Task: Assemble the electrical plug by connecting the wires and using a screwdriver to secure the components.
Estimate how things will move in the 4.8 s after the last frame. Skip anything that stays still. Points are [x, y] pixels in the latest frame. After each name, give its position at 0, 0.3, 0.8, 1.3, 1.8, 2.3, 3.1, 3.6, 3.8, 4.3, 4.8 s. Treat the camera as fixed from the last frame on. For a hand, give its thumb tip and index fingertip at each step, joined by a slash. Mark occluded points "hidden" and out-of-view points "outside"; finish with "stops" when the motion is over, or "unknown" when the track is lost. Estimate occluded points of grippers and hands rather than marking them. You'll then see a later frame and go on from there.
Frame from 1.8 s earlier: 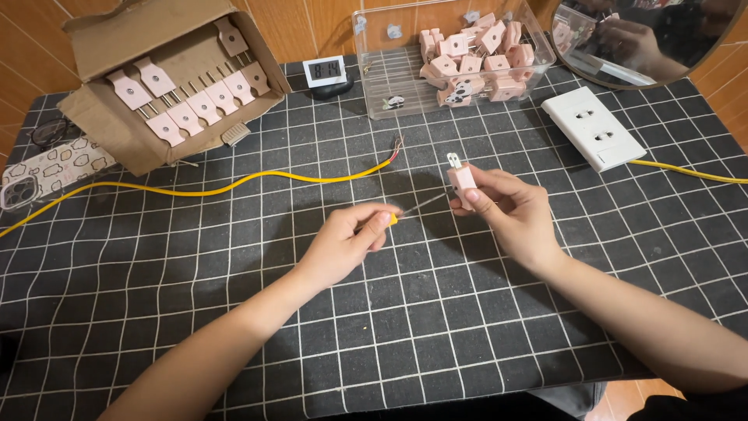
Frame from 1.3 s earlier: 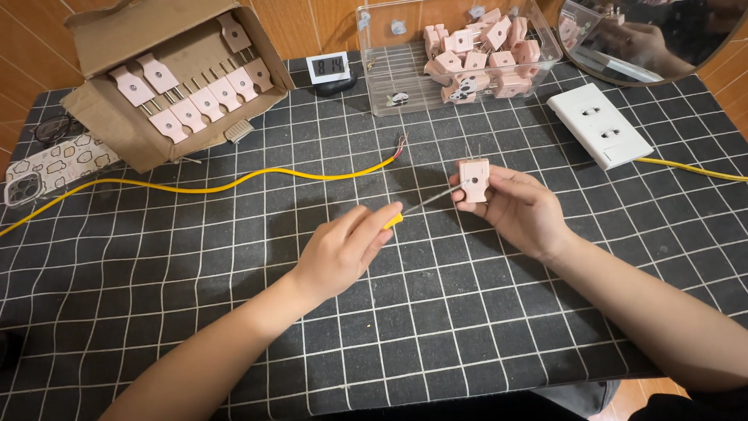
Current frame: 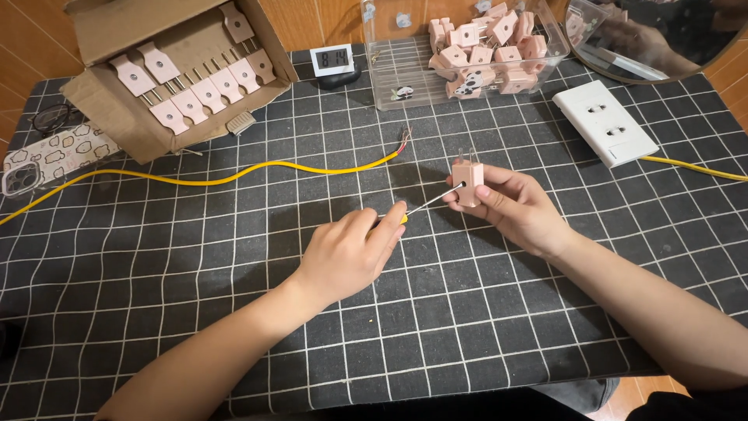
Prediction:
yellow and blue screwdriver: [406, 216] [398, 217] [397, 201] [399, 210] [401, 214] [397, 211] [398, 210] stops
left hand: [395, 230]/[410, 205] [393, 224]/[403, 214] [386, 212]/[393, 184] [386, 211]/[398, 198] [384, 209]/[395, 200] [381, 203]/[389, 192] [384, 208]/[393, 195] [392, 207]/[399, 181] [390, 205]/[397, 190] [392, 209]/[401, 190] [391, 209]/[398, 198]
right hand: [476, 190]/[455, 164] [467, 202]/[454, 171] [471, 191]/[465, 158] [470, 197]/[465, 164] [470, 203]/[464, 167] [470, 199]/[463, 166] [466, 204]/[461, 170] stops

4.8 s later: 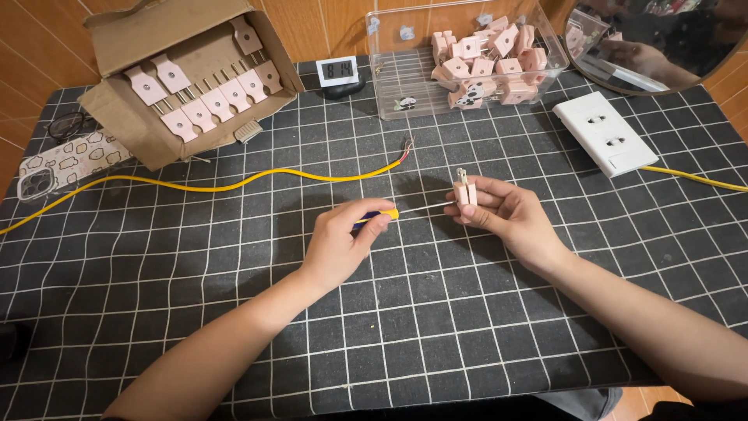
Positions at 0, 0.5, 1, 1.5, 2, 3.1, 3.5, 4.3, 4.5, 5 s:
pink plug casing: [465, 196] [464, 200] [464, 200] [468, 196] [467, 197] [477, 190] [487, 183] [526, 157] [521, 152] [498, 169]
right hand: [462, 211]/[459, 179] [459, 213]/[456, 180] [459, 213]/[455, 181] [461, 210]/[459, 181] [460, 211]/[460, 183] [469, 194]/[466, 181] [474, 187]/[478, 171] [515, 157]/[525, 146] [520, 153]/[523, 135] [496, 174]/[510, 153]

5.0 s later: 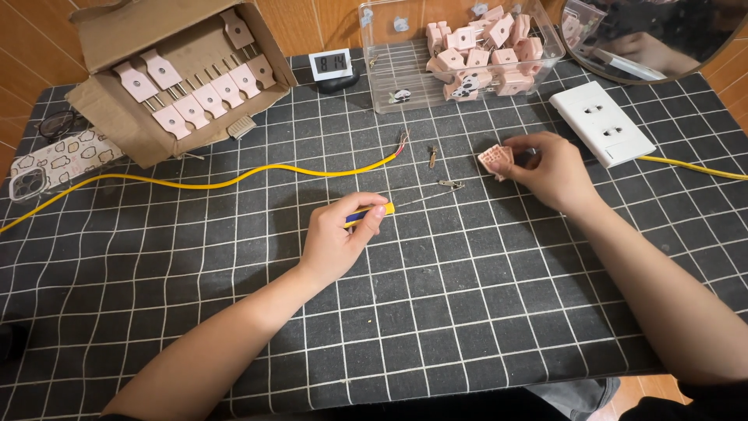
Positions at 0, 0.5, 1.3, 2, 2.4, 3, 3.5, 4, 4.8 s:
pink plug casing: [496, 160] [532, 130] [517, 148] stops
metal plug prong: [451, 184] [451, 184] [447, 182] [466, 189] [462, 193] [474, 190] stops
left hand: [384, 208]/[389, 203] [381, 212]/[386, 207] [381, 206]/[386, 201] [384, 209]/[389, 194] [387, 213]/[392, 197] [388, 218]/[397, 203] [387, 217]/[398, 205] [395, 220]/[402, 198] [389, 214]/[397, 185]
right hand: [493, 166]/[508, 144] [523, 133]/[530, 114] [463, 206]/[455, 192] [479, 199]/[465, 190] [465, 200]/[454, 193] [476, 187]/[466, 180] [476, 189]/[465, 183] [469, 187]/[465, 184] [468, 187]/[464, 184]

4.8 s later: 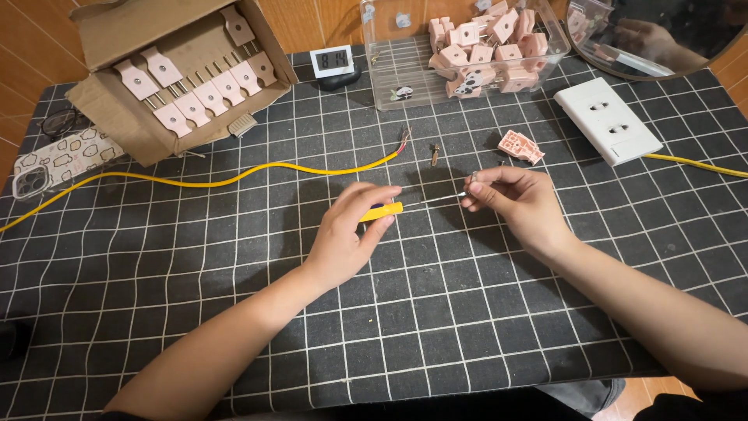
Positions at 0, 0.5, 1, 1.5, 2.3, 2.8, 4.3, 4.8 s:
yellow and blue screwdriver: [399, 207] [397, 213] [397, 209] [386, 194] [385, 191] [381, 186] [397, 204] [395, 203]
metal plug prong: [435, 154] [435, 154] [435, 154] [435, 154] [436, 157] [444, 205] [464, 182] [465, 180]
left hand: [389, 213]/[398, 184] [380, 204]/[393, 198] [389, 210]/[394, 196] [381, 202]/[383, 185] [380, 198]/[379, 182] [373, 187]/[376, 178] [381, 199]/[396, 195] [381, 200]/[391, 183]
right hand: [470, 185]/[466, 182] [467, 189]/[464, 186] [468, 186]/[465, 183] [469, 190]/[463, 184] [448, 161]/[439, 154] [450, 200]/[449, 199] [465, 182]/[465, 179] [466, 180]/[464, 176]

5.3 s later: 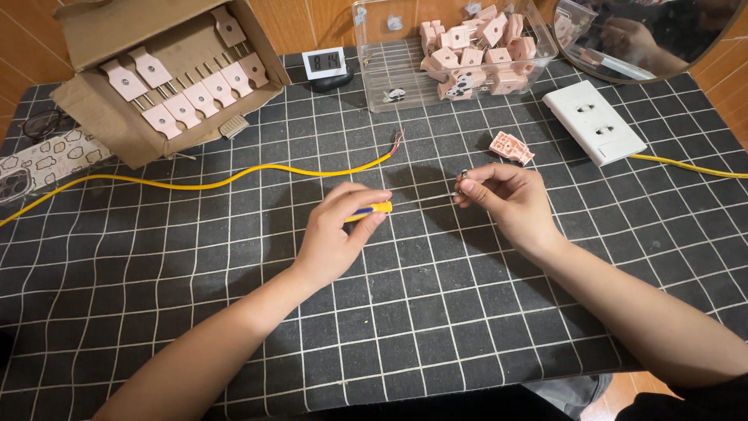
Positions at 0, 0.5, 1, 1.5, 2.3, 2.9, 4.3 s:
yellow and blue screwdriver: [388, 207] [386, 211] [384, 204] [363, 209] [346, 180] stops
yellow cable with stripped end: [207, 187] [207, 187] [207, 187] [206, 211] [209, 243] [208, 245] [215, 236]
metal plug prong: [459, 185] [455, 189] [461, 181] [465, 170] [466, 174] [450, 194] [436, 223]
left hand: [379, 209]/[388, 191] [369, 203]/[381, 193] [377, 201]/[383, 192] [362, 211]/[366, 206] [394, 274]/[378, 257] [398, 228]/[405, 219] [406, 252]/[417, 243]
right hand: [460, 183]/[458, 180] [457, 186]/[455, 183] [462, 179]/[459, 178] [468, 170]/[464, 170] [468, 172]/[462, 171] [454, 193]/[444, 189] [439, 221]/[431, 216]

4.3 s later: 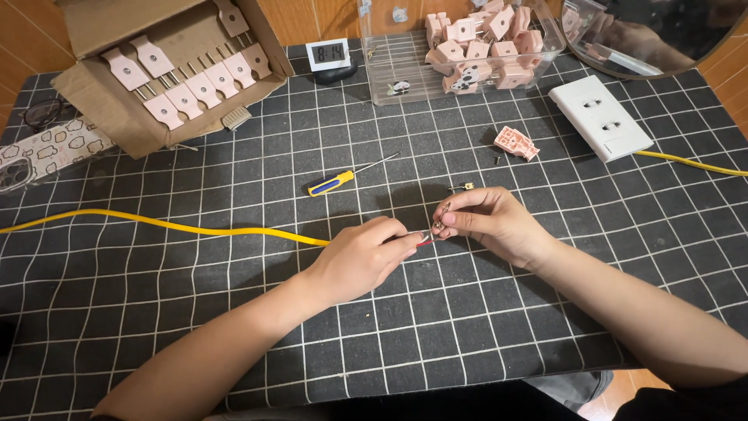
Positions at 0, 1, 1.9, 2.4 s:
yellow and blue screwdriver: [348, 175] [348, 175] [384, 199] [384, 203]
metal plug prong: [441, 220] [460, 182] [456, 186] [455, 186]
left hand: [410, 249]/[421, 240] [350, 185]/[353, 173] [373, 199]/[378, 189] [374, 206]/[384, 196]
right hand: [443, 218]/[435, 213] [462, 178]/[456, 175] [455, 183]/[452, 179] [454, 182]/[452, 181]

